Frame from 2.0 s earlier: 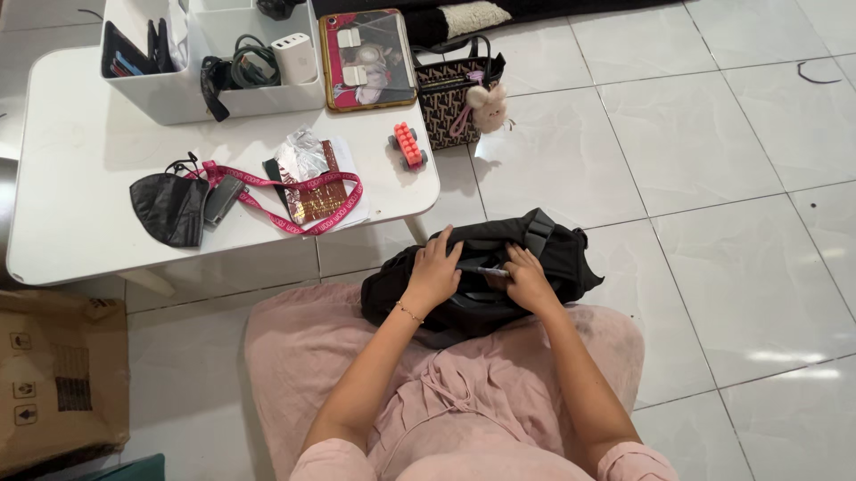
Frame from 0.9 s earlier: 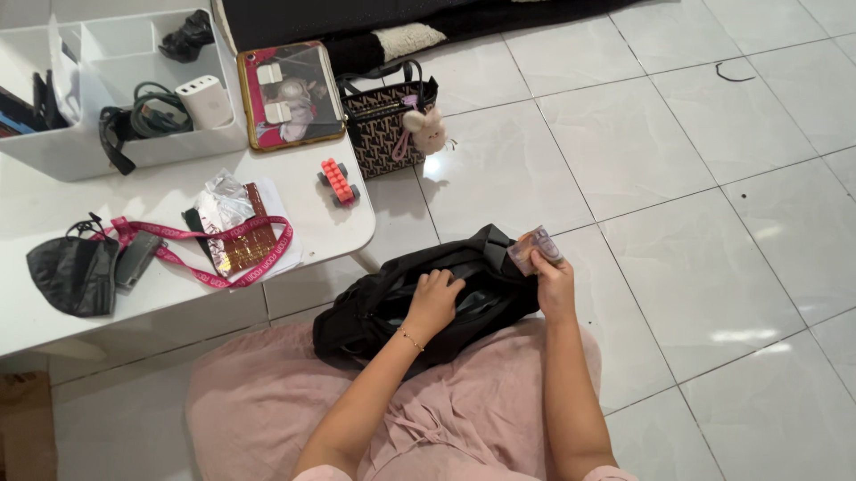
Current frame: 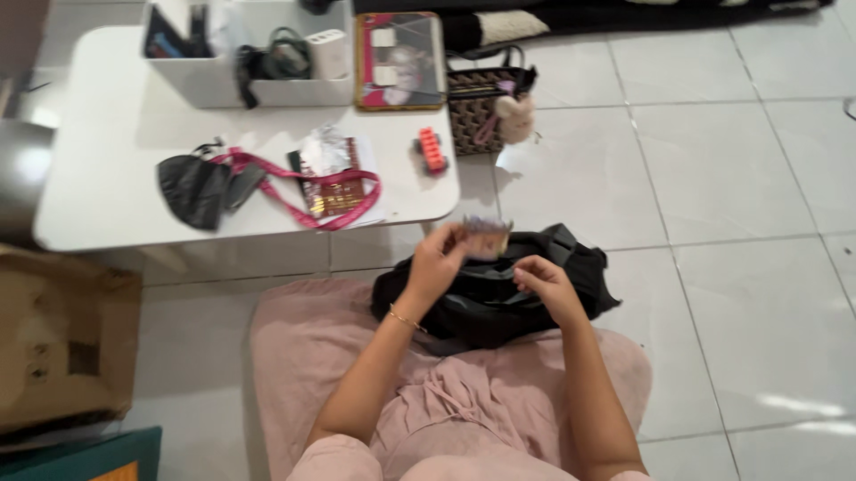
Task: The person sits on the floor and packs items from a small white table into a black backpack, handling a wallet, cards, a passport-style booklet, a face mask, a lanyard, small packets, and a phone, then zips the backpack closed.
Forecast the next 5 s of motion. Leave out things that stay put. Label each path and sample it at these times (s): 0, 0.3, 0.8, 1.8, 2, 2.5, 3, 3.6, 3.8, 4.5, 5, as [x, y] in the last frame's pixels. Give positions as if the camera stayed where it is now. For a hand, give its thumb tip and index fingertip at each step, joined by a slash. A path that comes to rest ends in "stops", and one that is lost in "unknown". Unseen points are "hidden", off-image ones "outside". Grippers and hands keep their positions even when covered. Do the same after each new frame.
folded banknotes: [486, 239] [394, 197] [404, 194] stops
small gray rectangular device: [242, 186] [242, 186] [242, 186] [242, 186] [242, 186] [242, 186] [242, 186] [242, 186] [242, 186] [242, 186] [269, 179]
left hand: [466, 242]/[462, 232] [384, 197]/[367, 174] [498, 264]/[504, 221] [503, 246]/[496, 241] [509, 250]/[505, 250] [518, 278]/[512, 255] [492, 273]/[506, 262] [438, 280]/[470, 266] [438, 283]/[474, 255] [420, 259]/[432, 244] [281, 213]/[282, 197]
right hand: [518, 271]/[515, 270] [524, 258]/[522, 262] [566, 282]/[563, 258] [522, 270]/[521, 262] [520, 269]/[520, 263] [524, 265]/[529, 253] [520, 273]/[515, 258] [544, 288]/[544, 256] [552, 289]/[551, 258] [588, 221]/[626, 199] [412, 212]/[411, 200]

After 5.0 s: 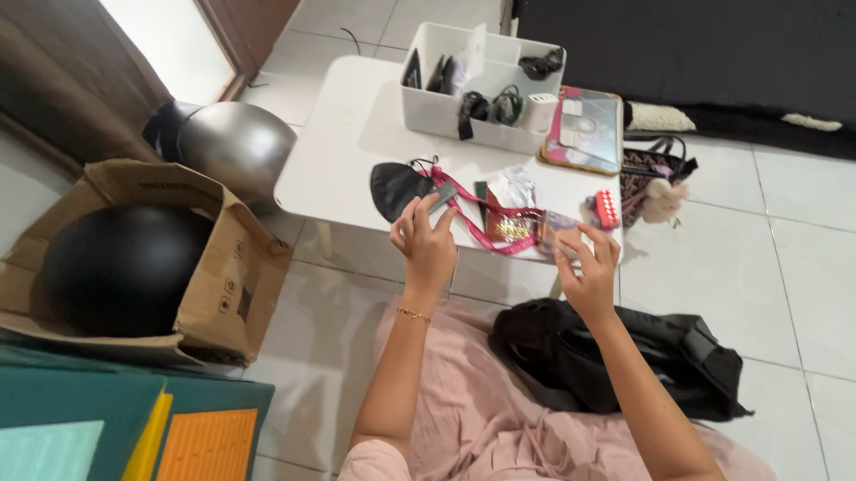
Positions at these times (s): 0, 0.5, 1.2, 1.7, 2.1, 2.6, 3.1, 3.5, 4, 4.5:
black backpack: [615, 358] [615, 358] [615, 358] [592, 346] [583, 349] [592, 349] [586, 351] stops
small gray rectangular device: [440, 196] [451, 201] [641, 318] [731, 372] [733, 386] [750, 382] [754, 390] [735, 384] [720, 370] hidden
left hand: [447, 227]/[454, 213] [451, 215]/[436, 204] [615, 335]/[620, 318] [690, 370]/[695, 361] [720, 364]/[730, 365] [733, 369]/[714, 356] [688, 359]/[690, 344] [691, 361]/[699, 340] [701, 363]/[709, 349] [702, 365]/[710, 351]
right hand: [558, 252]/[561, 241] [553, 238]/[553, 232] [626, 307]/[625, 300] [715, 357]/[718, 364] [720, 375]/[717, 386] [730, 379]/[730, 378] [778, 377]/[753, 375] [745, 366]/[722, 369] [706, 376]/[716, 360] [702, 373]/[722, 362]

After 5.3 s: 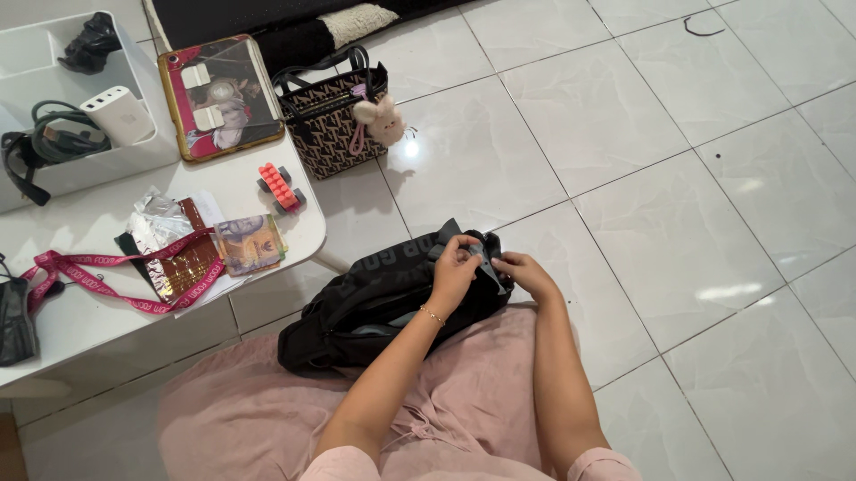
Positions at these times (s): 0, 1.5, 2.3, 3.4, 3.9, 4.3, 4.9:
black backpack: [395, 301] [400, 297] [366, 322] stops
black wallet with cards: outside outside outside outside outside outside [249, 308]
left hand: [481, 256]/[477, 244] [359, 310]/[365, 296] [225, 303]/[227, 299] [1, 128]/outside [2, 138]/outside outside [228, 326]/[217, 288]
right hand: [495, 262]/[495, 271] [431, 285]/[419, 262] [267, 280]/[256, 266] [224, 237]/[224, 232] [215, 237]/[217, 231] [215, 242]/[216, 236] [299, 280]/[283, 255]

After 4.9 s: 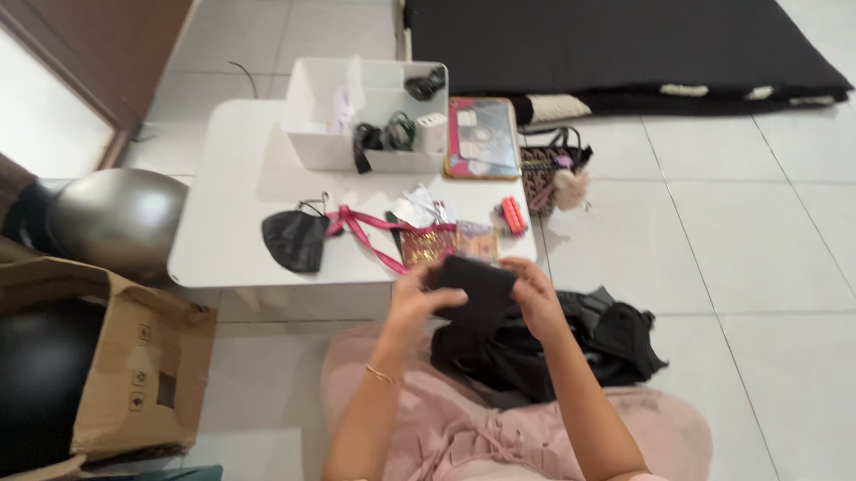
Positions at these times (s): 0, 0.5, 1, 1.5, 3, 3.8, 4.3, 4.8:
folded banknotes: [477, 240] [477, 240] [477, 240] [477, 240] [479, 234] [532, 318] [549, 341] [546, 347]
black wallet with cards: [475, 291] [523, 326] [552, 322] [525, 350] [488, 334] [498, 356] [495, 340] [495, 340]
left hand: [461, 298]/[455, 267] [528, 337]/[502, 293] [515, 337]/[499, 323] [539, 346]/[509, 293] [501, 331]/[465, 284] [524, 333]/[509, 304] [538, 331]/[540, 336] [531, 329]/[539, 334]
right hand: [515, 284]/[503, 261] [550, 311]/[538, 311] [574, 323]/[549, 313] [556, 328]/[531, 312] [497, 249]/[499, 233] [537, 327]/[534, 310] [583, 336]/[573, 320] [571, 349]/[564, 333]

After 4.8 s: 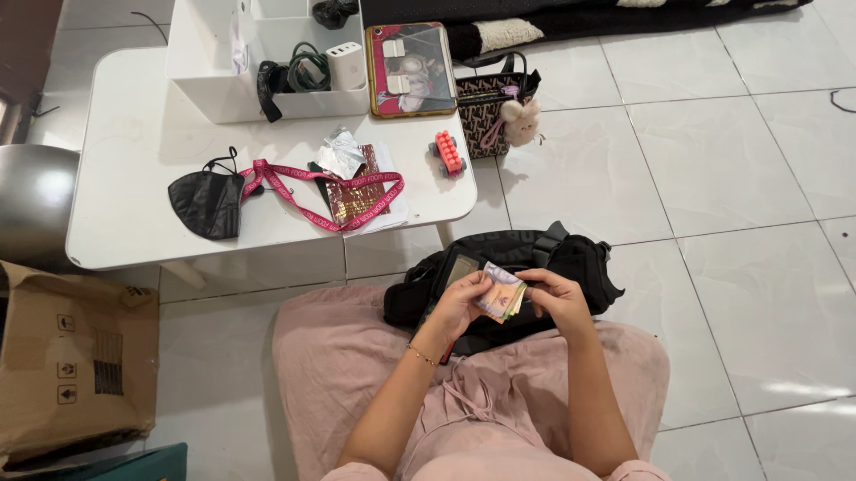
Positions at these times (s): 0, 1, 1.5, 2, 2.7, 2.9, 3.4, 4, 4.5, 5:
folded banknotes: [500, 293] [497, 296] [518, 280] [526, 287] [516, 306] [528, 317] [517, 297] [517, 277] [523, 274] [528, 272]
black wallet with cards: [452, 289] [452, 289] [452, 289] [451, 295] [479, 298] [480, 303] [485, 297] [486, 285] [498, 276] [511, 282]
left hand: [486, 276]/[495, 281] [484, 276]/[499, 283] [499, 281]/[496, 268] [467, 302]/[456, 255] [480, 296]/[465, 247] [476, 296]/[470, 248] [491, 297]/[478, 249] [489, 302]/[481, 253] [500, 308]/[504, 268] [514, 312]/[513, 264]
right hand: [526, 290]/[519, 276] [519, 289]/[513, 275] [518, 273]/[515, 274] [528, 275]/[529, 276] [524, 293]/[517, 289] [530, 302]/[522, 301] [517, 283]/[515, 282] [504, 270]/[517, 259] [504, 279]/[540, 250] [502, 285]/[550, 253]

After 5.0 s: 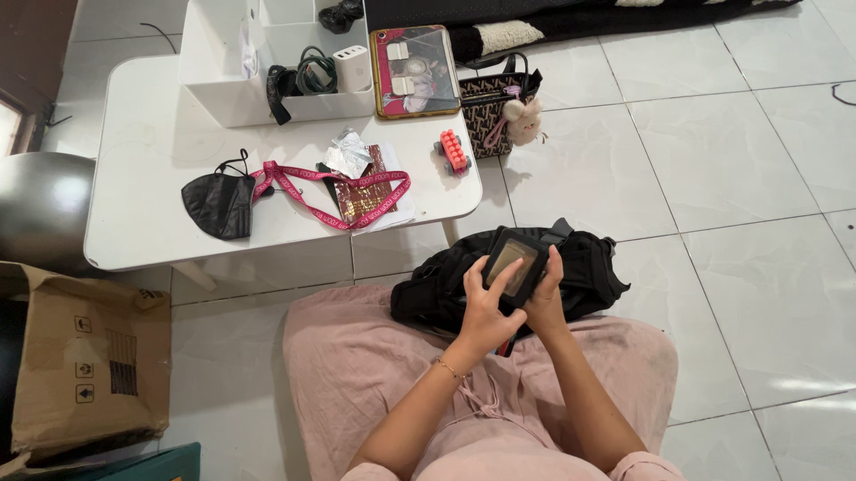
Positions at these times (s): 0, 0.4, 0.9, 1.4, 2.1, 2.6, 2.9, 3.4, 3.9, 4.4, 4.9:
black wallet with cards: [514, 278] [510, 288] [497, 285] [497, 287] [529, 275] [520, 285] [490, 308] [505, 283] [512, 292] [505, 290] [489, 283]
left hand: [518, 309]/[516, 261] [517, 305]/[504, 253] [506, 291]/[477, 244] [506, 295]/[483, 244] [500, 295]/[501, 261] [485, 286]/[491, 270] [493, 300]/[501, 282] [492, 279]/[498, 264] [499, 283]/[506, 275] [489, 282]/[498, 271] [480, 270]/[481, 255]
right hand: [506, 283]/[553, 250] [528, 279]/[542, 269] [535, 284]/[529, 250] [547, 277]/[538, 252] [548, 262]/[556, 244] [553, 261]/[581, 244] [507, 331]/[502, 294] [520, 272]/[514, 263] [512, 278]/[517, 259] [520, 273]/[517, 255] [501, 273]/[500, 253]

